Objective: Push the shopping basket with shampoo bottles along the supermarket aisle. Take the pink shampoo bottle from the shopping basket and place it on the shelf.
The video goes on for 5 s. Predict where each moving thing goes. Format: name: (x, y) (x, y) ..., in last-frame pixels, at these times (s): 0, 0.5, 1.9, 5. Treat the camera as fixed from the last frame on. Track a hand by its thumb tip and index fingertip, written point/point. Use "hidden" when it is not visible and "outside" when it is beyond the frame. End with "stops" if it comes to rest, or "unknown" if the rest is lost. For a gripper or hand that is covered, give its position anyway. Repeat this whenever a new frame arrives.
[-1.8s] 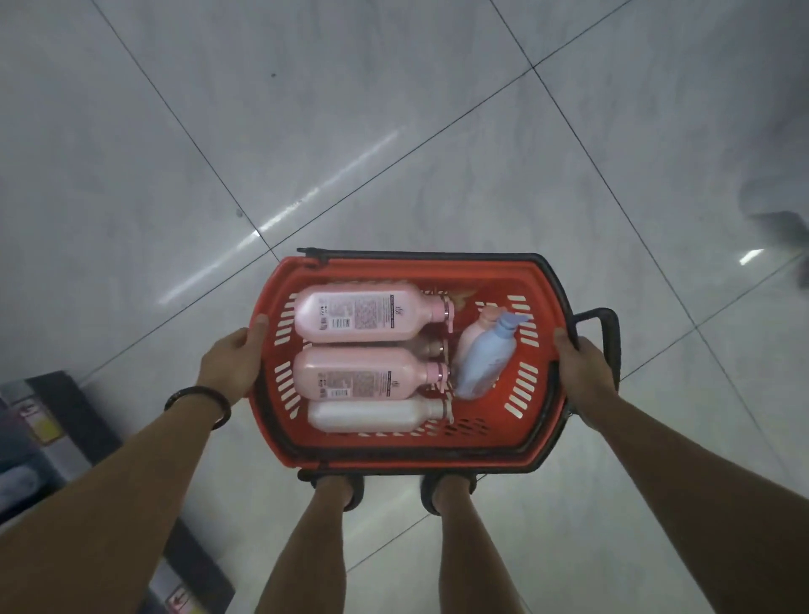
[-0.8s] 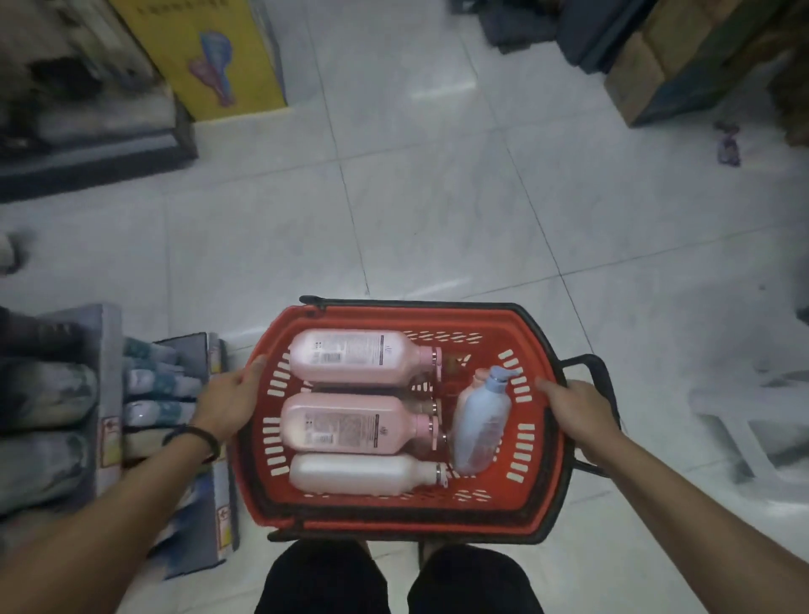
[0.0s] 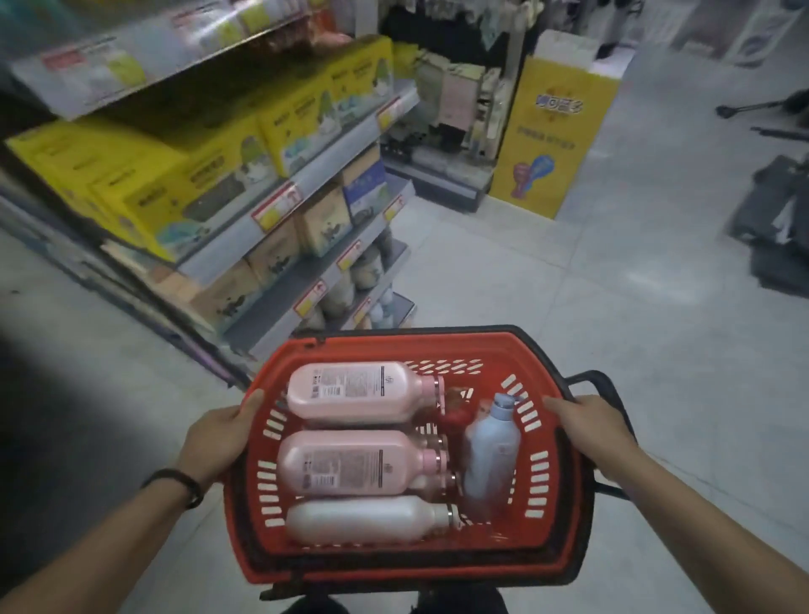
red shopping basket: (407, 458) (139, 546) outside outside
pink shampoo bottle: (356, 392) (49, 509) outside outside
pink shampoo bottle: (351, 463) (96, 590) outside outside
white shampoo bottle: (363, 519) outside outside outside
left hand: (262, 383)/(268, 424) outside outside outside
right hand: (545, 399)/(546, 421) (269, 396)/(294, 415) outside outside

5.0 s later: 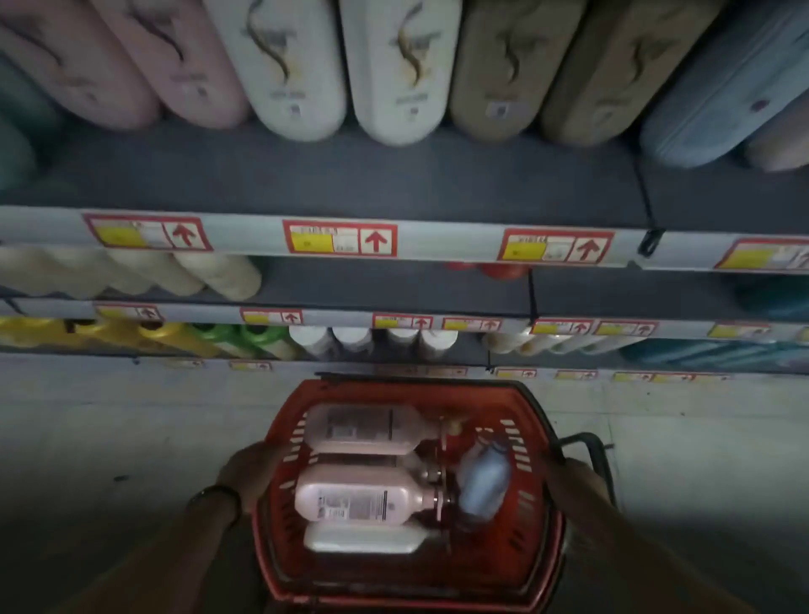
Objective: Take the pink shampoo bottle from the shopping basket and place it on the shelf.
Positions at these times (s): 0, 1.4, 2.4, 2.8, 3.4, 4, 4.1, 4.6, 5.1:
red shopping basket: (410, 494) (383, 520) stops
pink shampoo bottle: (369, 428) (363, 438) (370, 448) (371, 437) (367, 442) (314, 425) (303, 440) (184, 380) outside
left hand: (285, 457)/(282, 463) (356, 467)/(357, 440) (355, 462)/(362, 420) (359, 455)/(358, 407) (357, 471)/(351, 430) (306, 479)/(312, 404) (285, 509)/(313, 414) (196, 436)/(151, 374) (132, 306)/outside
right hand: (531, 442)/(541, 486) (395, 472)/(406, 434) (401, 488)/(406, 441) (394, 484)/(397, 434) (396, 464)/(414, 452) (309, 469)/(311, 406) (285, 497)/(293, 413) (145, 418)/(165, 347) outside

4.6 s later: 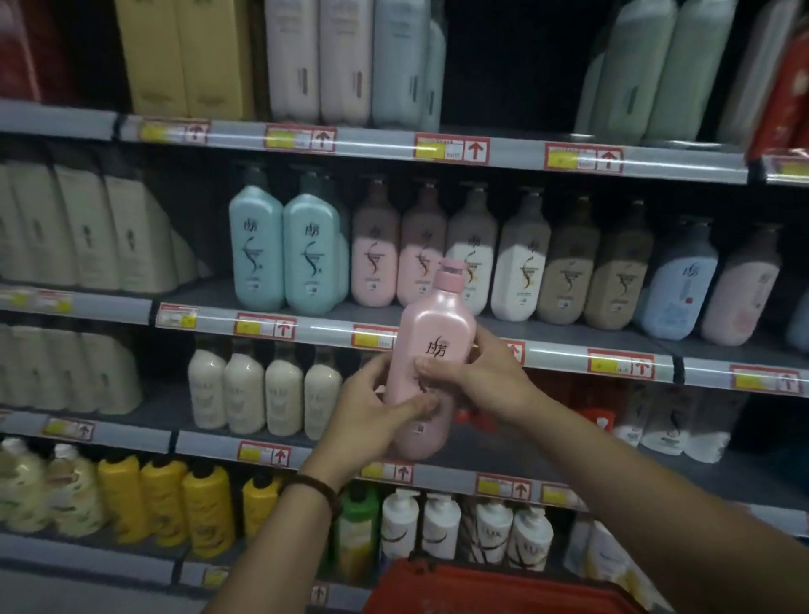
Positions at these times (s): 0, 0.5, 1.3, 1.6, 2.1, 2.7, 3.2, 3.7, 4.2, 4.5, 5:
pink shampoo bottle: (429, 370) (378, 243) (367, 256) (368, 268) stops
pink shampoo bottle: outside outside outside outside outside outside (483, 572) (502, 505) (480, 490) (489, 468) (482, 287)
left hand: (436, 397)/(417, 358) (395, 342)/(349, 291) (389, 340)/(360, 293) (406, 377)/(402, 352) outside outside (507, 581)/(475, 560) (510, 510)/(495, 498) (502, 490)/(476, 464) (497, 464)/(485, 431) (426, 343)/(435, 303)
right hand: (417, 372)/(434, 339) (373, 267)/(389, 233) (362, 271)/(379, 262) (393, 325)/(406, 307) outside outside (530, 539)/(541, 532) (498, 545)/(516, 512) (514, 512)/(513, 476) (506, 487)/(498, 446) (490, 316)/(495, 277)

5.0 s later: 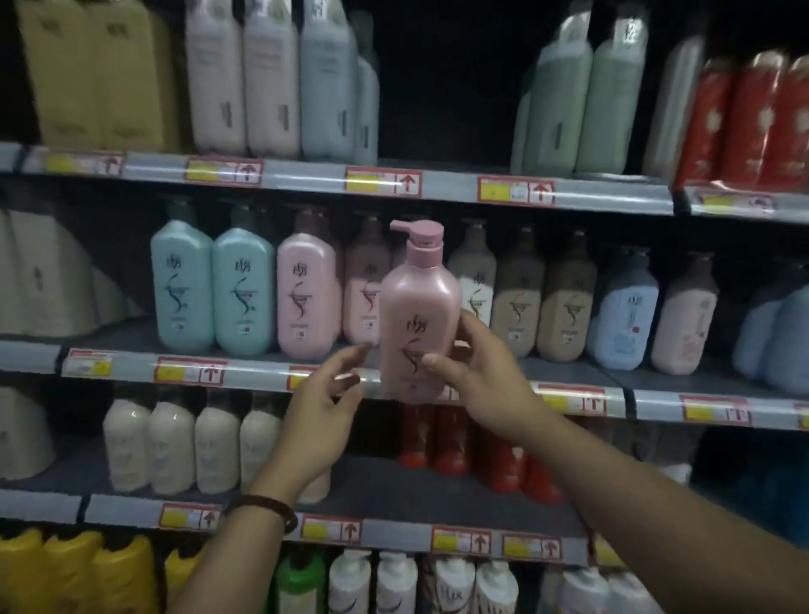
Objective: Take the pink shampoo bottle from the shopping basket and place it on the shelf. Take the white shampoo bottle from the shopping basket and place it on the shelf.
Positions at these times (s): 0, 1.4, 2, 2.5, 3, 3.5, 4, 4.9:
pink shampoo bottle: (418, 323) (371, 296) stops
white shampoo bottle: hidden hidden outside outside outside outside (455, 569) (471, 510)
left hand: (360, 386)/(368, 341) (403, 453)/(412, 429) outside outside outside outside (458, 555)/(437, 541) (479, 484)/(457, 448)
right hand: (425, 355)/(428, 312) (413, 407)/(414, 393) outside outside outside (473, 596)/(508, 544) outside/(465, 581) (481, 538)/(473, 486)

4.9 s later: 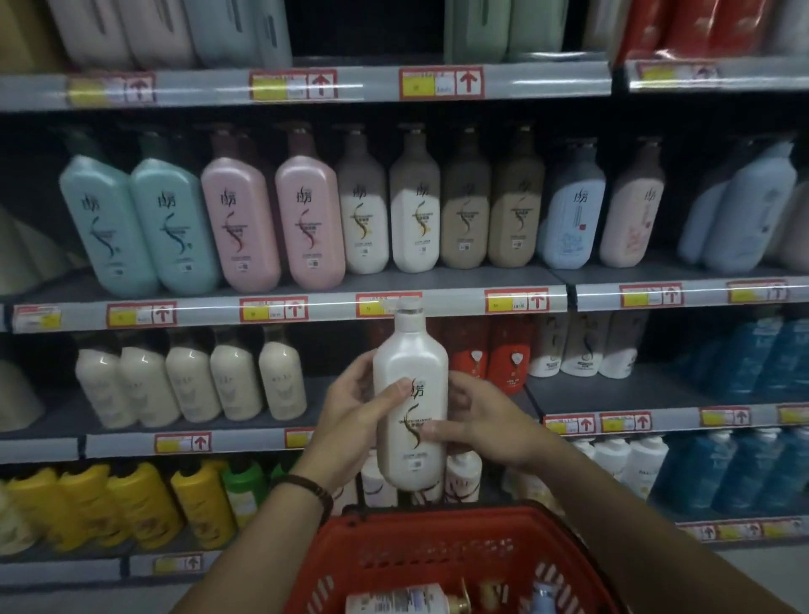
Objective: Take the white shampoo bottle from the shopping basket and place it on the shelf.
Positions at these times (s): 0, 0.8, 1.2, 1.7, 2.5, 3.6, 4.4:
white shampoo bottle: (411, 405) (387, 216) (378, 220) stops
white shampoo bottle: hidden hidden hidden hidden outside (393, 522) (418, 427)
left hand: (416, 383)/(400, 355) (372, 289)/(362, 218) (375, 285)/(359, 240) (401, 383)/(405, 367) outside (424, 547)/(396, 494) (410, 426)/(406, 405)
right hand: (422, 427)/(418, 387) (393, 239)/(396, 215) (381, 230)/(392, 218) (404, 339)/(409, 330) outside (453, 472)/(468, 454) (435, 446)/(439, 426)

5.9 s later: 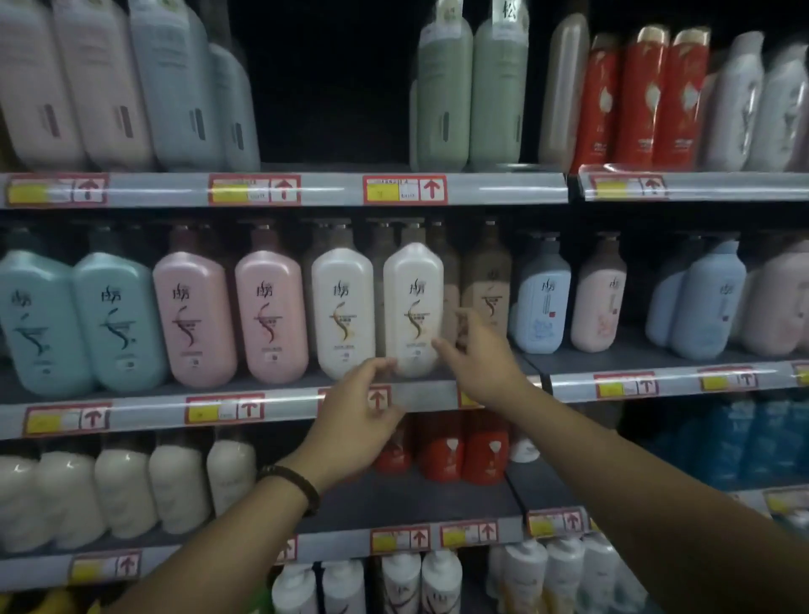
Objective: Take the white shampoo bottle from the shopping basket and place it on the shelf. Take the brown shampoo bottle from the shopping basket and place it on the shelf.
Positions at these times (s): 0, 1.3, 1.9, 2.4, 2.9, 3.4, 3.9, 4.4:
brown shampoo bottle: hidden outside outside (388, 605) outside (525, 364) (496, 303) (485, 305)
left hand: (403, 404)/(401, 361) outside outside/(371, 589) (432, 580)/(382, 510) (407, 542)/(391, 503) (467, 370)/(443, 342) (499, 388)/(468, 323) (497, 396)/(467, 343)
right hand: (433, 338)/(450, 315) outside outside/(414, 562) (393, 609)/(427, 583) (404, 581)/(406, 521) (496, 385)/(501, 333) (491, 313)/(496, 291) (492, 313)/(499, 299)

